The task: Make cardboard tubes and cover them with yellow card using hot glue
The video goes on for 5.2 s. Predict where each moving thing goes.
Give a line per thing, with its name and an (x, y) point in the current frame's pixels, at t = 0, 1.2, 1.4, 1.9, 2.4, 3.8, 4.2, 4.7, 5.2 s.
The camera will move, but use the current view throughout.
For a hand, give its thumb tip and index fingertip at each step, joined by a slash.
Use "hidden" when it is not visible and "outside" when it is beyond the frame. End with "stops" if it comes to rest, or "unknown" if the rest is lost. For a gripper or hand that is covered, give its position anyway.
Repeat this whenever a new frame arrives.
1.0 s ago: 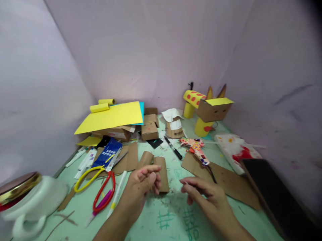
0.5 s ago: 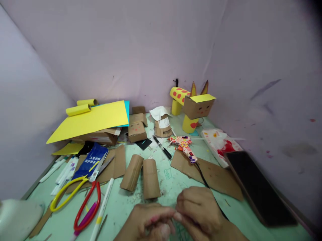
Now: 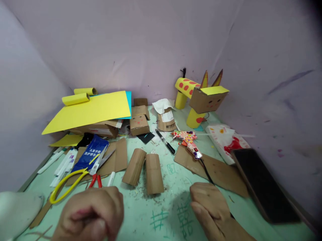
brown cardboard tube: (134, 167) (142, 165) (148, 170) (150, 168) (150, 169) (150, 172) (155, 171) (135, 162) (137, 166)
brown cardboard tube: (154, 174) (168, 165) (166, 166) (168, 166) (168, 167) (167, 171) (175, 168) (174, 170) (167, 178)
left hand: (101, 223)/outside (149, 176)/(145, 159) (156, 178)/(149, 162) (154, 180)/(153, 167) (155, 179)/(154, 170) (155, 172)/(155, 166) (156, 181)/(151, 164) (139, 165)/(129, 156) (160, 186)/(154, 166)
right hand: (193, 203)/(202, 221) (163, 177)/(162, 156) (161, 179)/(161, 156) (160, 181)/(160, 158) (160, 181)/(159, 162) (165, 180)/(160, 162) (168, 185)/(165, 161) (183, 187)/(173, 158) (170, 194)/(166, 163)

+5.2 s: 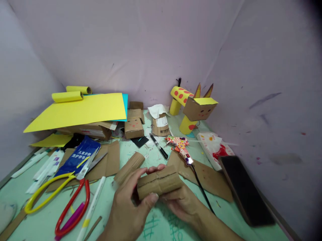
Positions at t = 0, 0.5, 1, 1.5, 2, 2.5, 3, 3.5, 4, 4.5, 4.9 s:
brown cardboard tube: (159, 183) (160, 192) (162, 189) (161, 189) (158, 191) (160, 191) (163, 184) (164, 188) (160, 183) (164, 184) (162, 183)
left hand: (152, 191)/(147, 171) (149, 187)/(152, 184) (153, 189)/(150, 195) (152, 187)/(148, 202) (155, 191)/(155, 203) (151, 184)/(147, 199) (153, 187)/(153, 202) (166, 192)/(164, 194) (159, 181)/(157, 183) (163, 189)/(162, 186) (161, 186)/(154, 192)
right hand: (162, 199)/(159, 168) (165, 205)/(160, 175) (160, 200)/(157, 180) (160, 202)/(159, 174) (159, 197)/(149, 187) (157, 203)/(163, 194) (166, 183)/(168, 169) (166, 193)/(175, 187) (169, 183)/(172, 169) (165, 190)/(169, 171) (166, 190)/(167, 168)

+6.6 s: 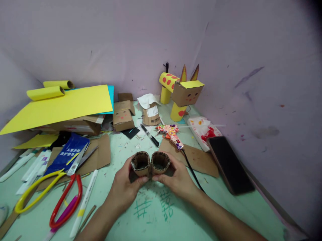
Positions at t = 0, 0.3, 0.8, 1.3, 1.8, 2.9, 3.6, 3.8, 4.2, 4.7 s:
brown cardboard tube: (141, 165) (141, 166) (138, 173) (134, 176) (134, 175) (153, 185) (141, 176) stops
brown cardboard tube: (160, 164) (161, 164) (161, 172) (157, 179) (157, 178) (166, 171) (157, 178) (157, 177) stops
left hand: (147, 174)/(141, 158) (147, 175)/(142, 158) (144, 177)/(143, 161) (142, 178)/(143, 162) (145, 180)/(143, 162) (141, 188)/(149, 168) (138, 167)/(144, 158) (136, 165)/(140, 157) (137, 163)/(141, 157) (137, 167)/(140, 155)
right hand: (151, 179)/(154, 157) (152, 179)/(155, 157) (154, 181)/(155, 158) (157, 185)/(152, 165) (155, 185)/(153, 164) (156, 184)/(156, 163) (161, 176)/(154, 160) (159, 172)/(154, 157) (159, 171)/(152, 159) (158, 168)/(151, 159)

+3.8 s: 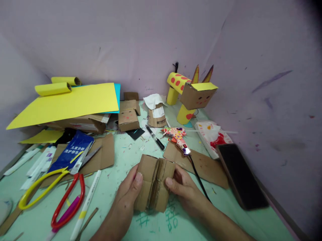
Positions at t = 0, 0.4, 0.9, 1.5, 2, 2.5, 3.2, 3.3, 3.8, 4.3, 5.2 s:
brown cardboard tube: (146, 182) (146, 181) (147, 180) (146, 182) (148, 181) (151, 181) (148, 181) (148, 182) (141, 193) (145, 178) (147, 173)
brown cardboard tube: (163, 185) (163, 184) (164, 183) (164, 184) (168, 185) (171, 187) (166, 184) (167, 184) (163, 190) (167, 174) (168, 171)
left hand: (142, 170)/(145, 161) (143, 168)/(145, 160) (142, 172)/(144, 158) (145, 173)/(144, 162) (140, 168)/(146, 179) (140, 167)/(141, 182) (140, 169)/(150, 182) (141, 169)/(149, 180) (135, 184)/(136, 165) (144, 187)/(144, 162) (149, 183)/(149, 170)
right hand: (167, 180)/(160, 162) (166, 180)/(157, 164) (165, 175)/(157, 164) (164, 169)/(156, 164) (164, 161)/(150, 169) (165, 162)/(152, 170) (166, 163)/(155, 168) (166, 163)/(155, 168) (165, 189)/(155, 168) (162, 191)/(162, 162) (158, 185)/(159, 164)

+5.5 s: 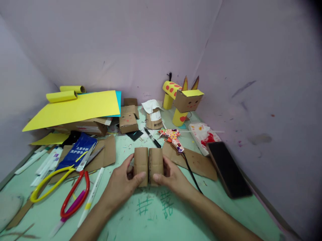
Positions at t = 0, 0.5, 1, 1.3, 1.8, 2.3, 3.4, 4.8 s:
brown cardboard tube: (141, 167) (133, 162) (137, 161) (139, 163) (138, 158) (132, 149) stops
brown cardboard tube: (156, 167) (152, 164) (153, 159) (155, 161) (155, 160) (154, 161) (151, 170) (146, 169)
left hand: (144, 170)/(137, 153) (136, 164)/(128, 154) (140, 169)/(136, 155) (140, 171)/(136, 157) (137, 167)/(130, 156) (147, 173)/(147, 177) (148, 175)/(149, 173) (142, 163)/(138, 177)
right hand: (154, 176)/(153, 154) (151, 170)/(150, 154) (149, 171)/(151, 150) (151, 173)/(151, 153) (150, 172)/(152, 154) (151, 171)/(150, 160) (158, 163)/(164, 178) (157, 161)/(159, 173)

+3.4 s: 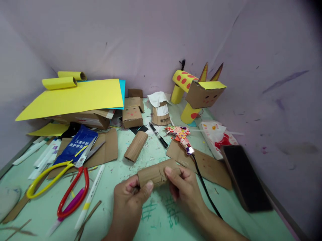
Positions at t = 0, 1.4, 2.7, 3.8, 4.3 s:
left hand: (154, 180)/(154, 177) (147, 166)/(141, 180) (149, 166)/(145, 184) (157, 173)/(152, 169) (151, 172)/(148, 180)
right hand: (166, 168)/(171, 184) (165, 165)/(165, 176) (161, 169)/(163, 178) (161, 174)/(166, 194) (171, 157)/(167, 169)

